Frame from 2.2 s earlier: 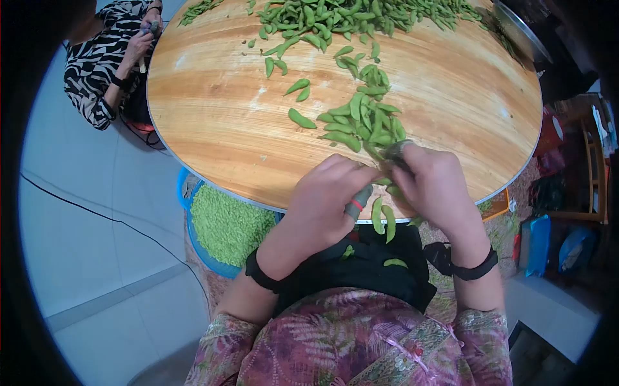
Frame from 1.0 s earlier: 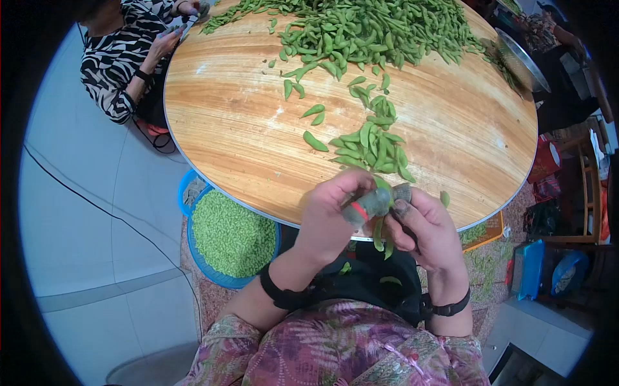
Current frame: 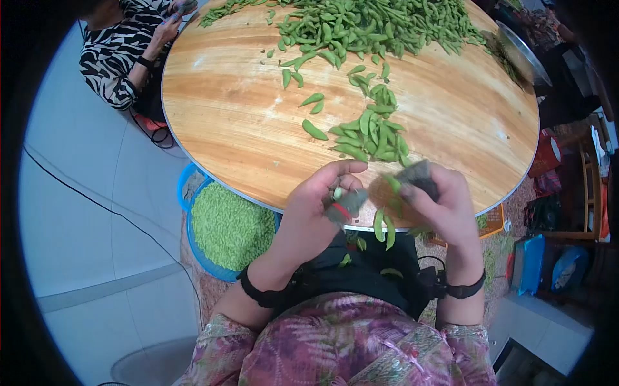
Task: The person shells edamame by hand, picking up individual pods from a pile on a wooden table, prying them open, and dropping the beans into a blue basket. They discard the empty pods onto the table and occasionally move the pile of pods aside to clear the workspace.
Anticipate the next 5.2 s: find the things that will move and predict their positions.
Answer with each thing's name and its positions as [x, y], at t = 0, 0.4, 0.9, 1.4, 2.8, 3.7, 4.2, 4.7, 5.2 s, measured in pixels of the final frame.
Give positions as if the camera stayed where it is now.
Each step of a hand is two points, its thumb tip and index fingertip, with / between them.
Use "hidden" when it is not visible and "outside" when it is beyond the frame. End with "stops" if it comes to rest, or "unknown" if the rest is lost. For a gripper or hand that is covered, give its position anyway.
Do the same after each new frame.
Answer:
small dark shelling knife: [424, 183] [431, 173] [439, 178] hidden [402, 168] [407, 178] [399, 193] [398, 198] [399, 177]
green edamame pod: hidden hidden hidden hidden [376, 162] [386, 159] [374, 169] [378, 177] [380, 171]
left hand: [351, 202]/[363, 171] [377, 208]/[394, 186] [385, 196]/[390, 164] [380, 222]/[386, 205] [367, 177]/[374, 159] [375, 163]/[376, 141] [372, 167]/[360, 164] [373, 176]/[370, 172] [376, 181]/[377, 158]
right hand: [403, 190]/[404, 188] [420, 172]/[427, 163] [423, 178]/[420, 180] [393, 165]/[402, 157] [395, 168]/[389, 178] [406, 160]/[395, 175] [398, 176]/[387, 191] [399, 181]/[385, 192] [398, 179]/[389, 187]

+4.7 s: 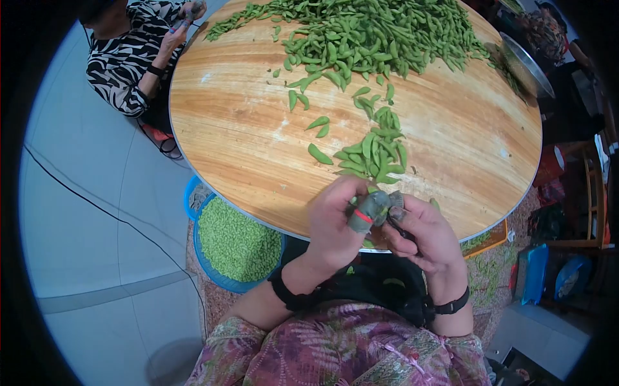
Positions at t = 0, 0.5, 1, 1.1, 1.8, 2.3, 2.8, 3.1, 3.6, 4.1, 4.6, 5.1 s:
small dark shelling knife: [397, 224] [398, 203] [407, 199] [411, 198] [415, 228] [414, 200] [413, 176] [411, 183] [405, 196] [393, 216] [392, 221] [401, 199]
green edamame pod: [378, 204] [381, 197] [385, 204] [387, 212] [386, 282] hidden hidden hidden hidden hidden hidden hidden
green edamame pod: hidden hidden hidden hidden hidden hidden [368, 200] [364, 189] [374, 198] [359, 181] [367, 187] [376, 187]
left hand: [374, 203]/[371, 199] [377, 206]/[379, 185] [375, 210]/[374, 191] [371, 211]/[372, 193] [367, 220]/[375, 220] [362, 205]/[370, 191] [359, 178]/[366, 161] [337, 186]/[341, 171] [360, 215]/[373, 190] [362, 201]/[369, 184] [375, 208]/[376, 203] [379, 204]/[372, 178]
right hand: [398, 208]/[385, 218] [398, 205]/[389, 212] [393, 202]/[390, 202] [392, 203]/[389, 203] [403, 241]/[398, 240] [393, 182]/[403, 182] [399, 181]/[399, 175] [369, 209]/[381, 206] [381, 205]/[382, 209] [391, 201]/[377, 210] [391, 205]/[382, 213] [392, 201]/[388, 211]

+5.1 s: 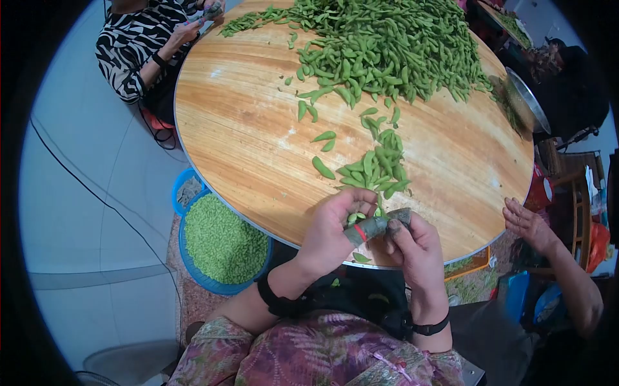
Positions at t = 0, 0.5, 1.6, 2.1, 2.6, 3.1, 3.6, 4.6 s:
small dark shelling knife: [401, 222] [410, 225] [416, 227] [397, 233] [375, 238] [386, 243] [392, 223] [438, 214]
green edamame pod: [380, 208] [387, 220] [388, 224] hidden hidden hidden hidden hidden
green edamame pod: hidden hidden hidden [338, 218] [356, 213] [370, 227] [376, 206] [417, 198]
left hand: [380, 225]/[375, 199] [370, 234]/[383, 208] [367, 218]/[375, 207] [327, 209]/[328, 190] [355, 211]/[361, 200] [375, 229]/[377, 222] [370, 218]/[375, 198] [358, 217]/[365, 198]
right hand: [393, 223]/[388, 232] [392, 225]/[394, 222] [400, 223]/[399, 222] [365, 212]/[380, 211] [377, 226]/[364, 233] [383, 231]/[370, 239] [387, 226]/[384, 237] [427, 214]/[421, 213]

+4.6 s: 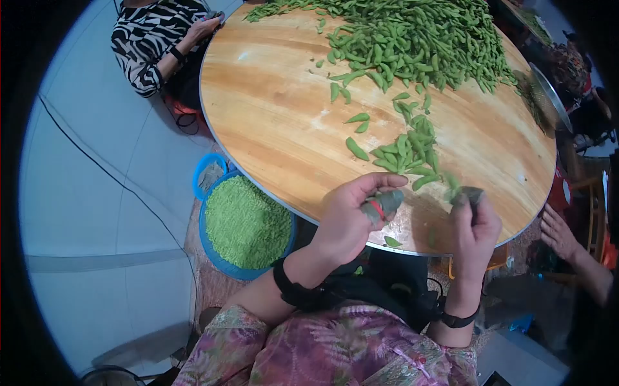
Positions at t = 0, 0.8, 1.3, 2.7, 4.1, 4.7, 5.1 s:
small dark shelling knife: [471, 203] [424, 230] hidden [428, 223] [424, 213] [453, 214] [448, 218]
green edamame pod: hidden hidden [346, 186] [405, 204] hidden [430, 226] hidden
left hand: [395, 202]/[401, 184] [404, 229]/[397, 214] [336, 186]/[351, 169] [388, 202]/[399, 194] [392, 218]/[400, 204] [416, 222]/[424, 220] [397, 218]/[404, 211]
right hand: [461, 203]/[455, 201] [413, 225]/[411, 227] [374, 222]/[389, 213] [419, 214]/[415, 215] [409, 204]/[413, 208] [446, 209]/[444, 208] [431, 189]/[449, 188]

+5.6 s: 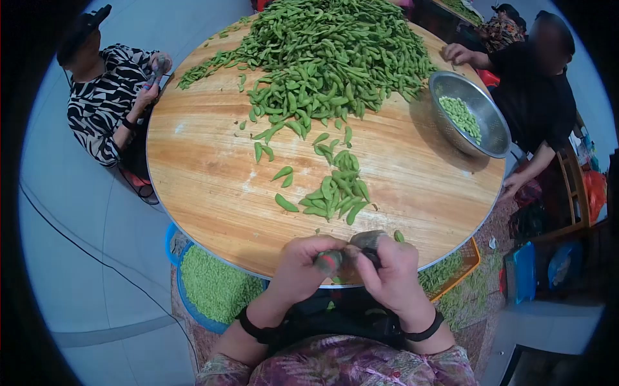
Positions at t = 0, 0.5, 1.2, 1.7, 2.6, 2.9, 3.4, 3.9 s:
small dark shelling knife: [369, 254] [368, 257] [366, 261] [372, 254] [374, 242] [359, 247] [358, 246] [370, 237]
green edamame pod: [355, 211] [354, 213] [339, 234] [341, 238] [340, 234] [338, 246] [335, 239] hidden
left hand: [336, 260]/[350, 248] [313, 254]/[325, 227] [338, 247]/[343, 233] [346, 252]/[344, 241] [323, 243]/[328, 222] [331, 246]/[337, 234] [341, 254]/[339, 237] [320, 247]/[322, 231]
right hand: [355, 253]/[363, 249] [350, 225]/[372, 222] [364, 252]/[357, 264] [359, 253]/[356, 254] [361, 241]/[360, 242] [351, 253]/[350, 264] [352, 247]/[347, 257] [357, 235]/[360, 237]

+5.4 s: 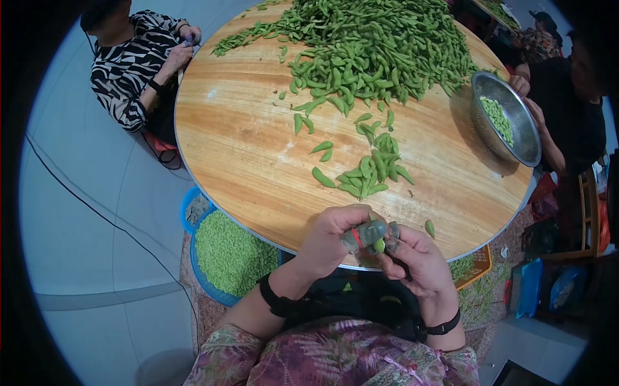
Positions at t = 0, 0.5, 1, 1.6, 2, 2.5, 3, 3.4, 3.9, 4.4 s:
small dark shelling knife: [395, 256] [400, 225] [395, 236] [395, 241] [399, 235] [403, 228] [393, 244] [397, 236] [406, 217] [398, 229]
green edamame pod: [377, 237] [380, 216] [377, 232] [374, 246] [376, 240] hidden hidden hidden hidden hidden
green edamame pod: hidden hidden hidden hidden [379, 180] [384, 229] [377, 230] [373, 227] [377, 223] [370, 251]
left hand: [379, 239]/[381, 234] [376, 228]/[382, 214] [367, 219]/[371, 211] [377, 239]/[372, 226] [350, 241]/[366, 223] [375, 239]/[386, 212] [371, 224]/[368, 214] [382, 239]/[381, 227] [375, 225]/[380, 206] [349, 229]/[354, 218]
right hand: [390, 236]/[382, 248] [393, 226]/[389, 234] [390, 236]/[392, 239] [384, 237]/[385, 247] [385, 199]/[394, 199] [397, 232]/[392, 233] [391, 236]/[385, 250] [385, 240]/[381, 248] [390, 216]/[388, 217] [383, 239]/[378, 240]

